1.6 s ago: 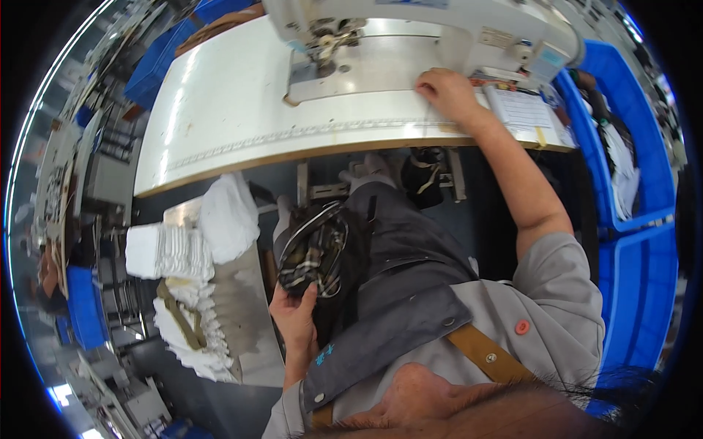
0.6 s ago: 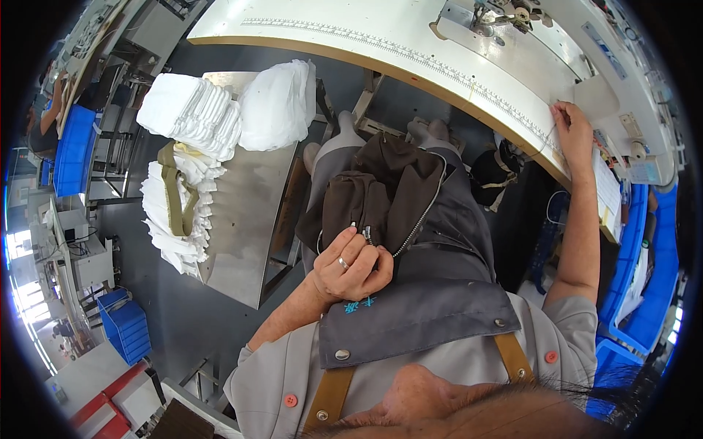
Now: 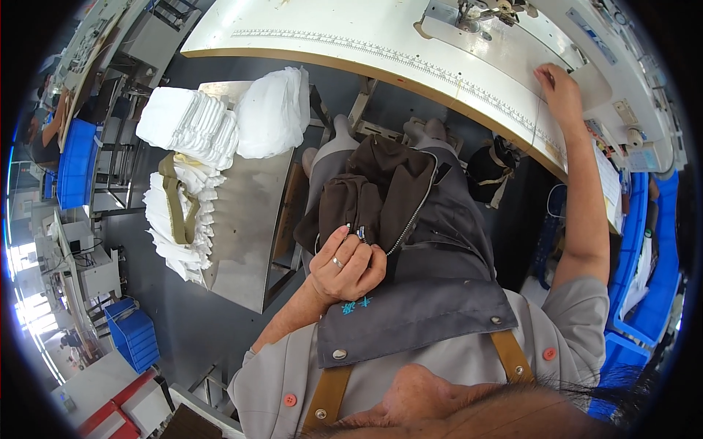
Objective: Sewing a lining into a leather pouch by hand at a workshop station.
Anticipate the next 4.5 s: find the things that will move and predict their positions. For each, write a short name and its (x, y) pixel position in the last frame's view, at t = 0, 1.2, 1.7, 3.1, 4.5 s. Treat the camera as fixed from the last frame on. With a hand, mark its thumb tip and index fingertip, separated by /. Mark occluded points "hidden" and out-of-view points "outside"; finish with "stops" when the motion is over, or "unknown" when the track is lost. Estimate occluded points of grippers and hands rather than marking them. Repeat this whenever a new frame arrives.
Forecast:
dark brown zippered pouch with plaid lining: (371, 195) (375, 192) (370, 193) (371, 191) (372, 215)
thread snips on an orange cord: hidden (565, 107) (468, 234) (412, 243) hidden
sewing needle with thread: (538, 86) (525, 71) stops
left hand: (367, 249)/(376, 255) (373, 240)/(379, 241) (374, 243)/(378, 243) (373, 241)/(376, 234) (377, 238)/(358, 218)
right hand: (538, 71)/(541, 69) (571, 115)/(571, 106) (448, 235)/(428, 206) (404, 224)/(392, 219) (380, 224)/(372, 199)

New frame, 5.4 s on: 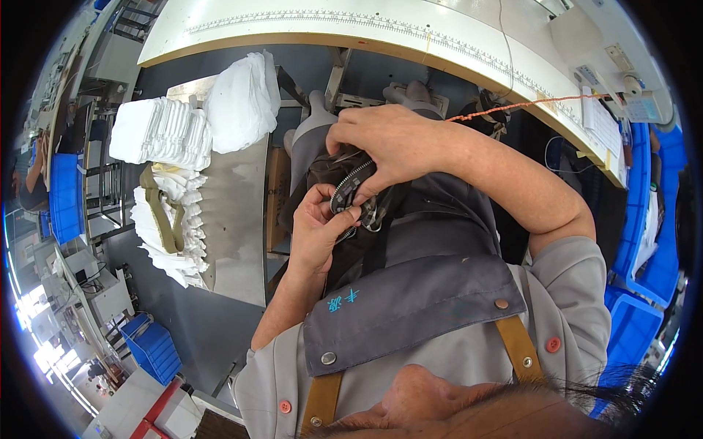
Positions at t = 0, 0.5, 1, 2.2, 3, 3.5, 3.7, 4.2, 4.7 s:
dark brown zippered pouch with plaid lining: (351, 192) (365, 176) (363, 174) (352, 178) (351, 179) (363, 175) (359, 175) (353, 175) (349, 173)
thread snips on an orange cord: hidden (589, 78) (591, 98) stops
sewing needle with thread: (501, 20) (501, 20) (501, 20) (507, 20) (474, 369) (412, 261) (397, 237) (374, 202) (360, 204)
left hand: (356, 210)/(341, 194) (346, 202)/(337, 185) (336, 206)/(330, 181) (339, 206)/(330, 190) (337, 206)/(327, 191) (339, 207)/(332, 190) (335, 207)/(327, 191) (338, 206)/(327, 190) (345, 210)/(329, 190)
right hand: (368, 193)/(346, 149) (592, 84)/(592, 82) (534, 45)/(536, 37) (503, 6)/(506, 8) (558, 88)/(533, 86) (477, 114)/(470, 119) (428, 123)/(426, 129) (382, 204)/(385, 200) (370, 203)/(373, 193)

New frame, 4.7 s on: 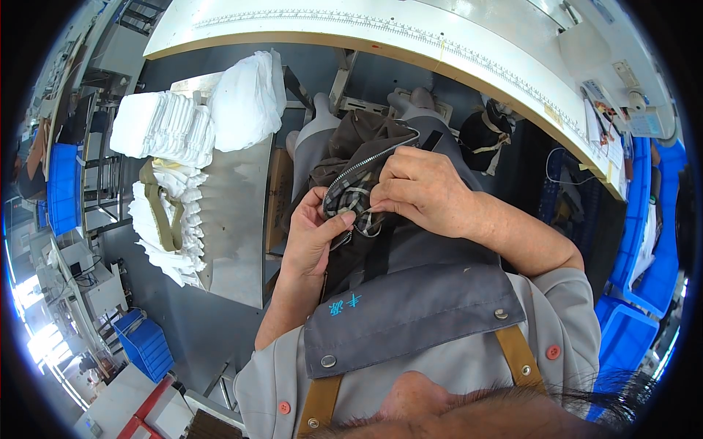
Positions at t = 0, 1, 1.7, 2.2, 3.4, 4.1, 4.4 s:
left hand: (352, 215)/(336, 193) (353, 213)/(338, 192) (355, 213)/(339, 192) (357, 214)/(343, 193) (362, 215)/(349, 188) stops
right hand: (379, 209)/(382, 200) (379, 208)/(379, 200) (387, 204)/(384, 198) (377, 207)/(378, 193) (378, 213)/(378, 197) (397, 194)/(390, 186) (392, 202)/(384, 194)

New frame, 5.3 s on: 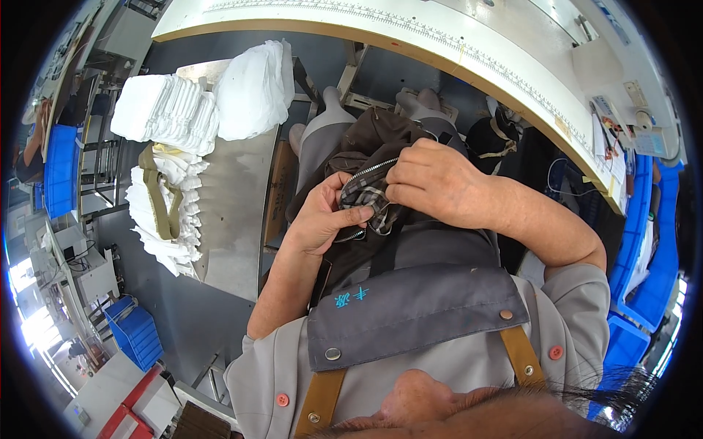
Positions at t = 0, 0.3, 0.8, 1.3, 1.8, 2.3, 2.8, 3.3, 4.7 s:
dark brown zippered pouch with plaid lining: (368, 178) (369, 175) (370, 176) (376, 171) (378, 166) (371, 170) (381, 180) stops
sewing needle with thread: (384, 198) (377, 202) (384, 198) (372, 220) (376, 186) (377, 207) (589, 92) (633, 127) (394, 201)
right hand: (407, 204)/(402, 194) (399, 212)/(390, 201) (405, 206)/(397, 196) (397, 229)/(394, 220) (387, 229)/(384, 220) (388, 213)/(393, 204) (606, 100)/(588, 92) (652, 138)/(643, 131) (408, 204)/(406, 196)

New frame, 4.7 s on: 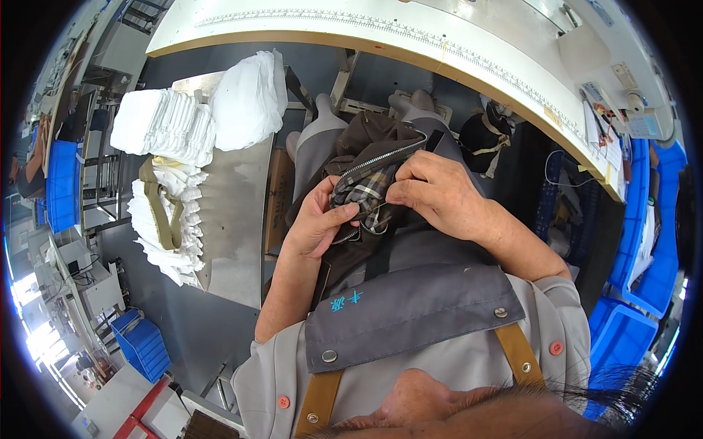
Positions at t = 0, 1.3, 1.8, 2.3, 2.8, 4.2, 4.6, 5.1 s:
right hand: (399, 203)/(397, 195) (406, 203)/(395, 195) (404, 208)/(392, 197) (405, 209)/(393, 198) (396, 199)/(388, 195) stops

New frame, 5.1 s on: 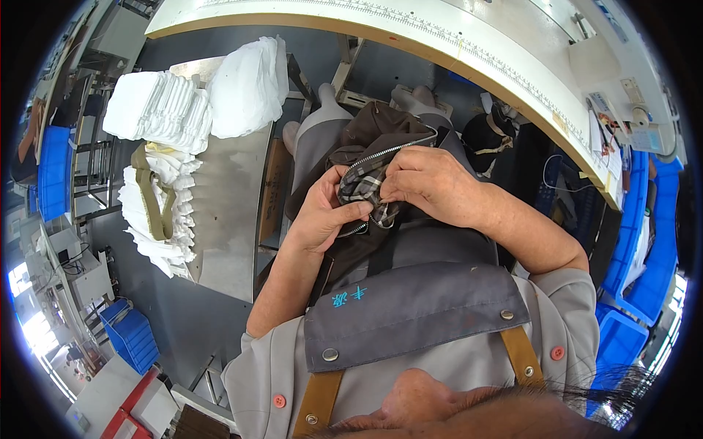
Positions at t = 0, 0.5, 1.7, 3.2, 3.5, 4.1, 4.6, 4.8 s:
dark brown zippered pouch with plaid lining: (368, 176) (372, 174) (364, 171) (363, 175) (365, 175) (366, 169) (372, 161) (373, 161)
sewing needle with thread: (380, 201) (393, 193) (378, 191) (375, 195) (376, 193) (371, 198) (356, 202) (374, 183)
right hand: (392, 200)/(392, 193) (415, 189)/(425, 185) (405, 200)/(407, 190) (413, 200)/(420, 192) (408, 199)/(410, 188) (412, 212)/(410, 203) (388, 228)/(387, 219) (389, 222)/(387, 214)

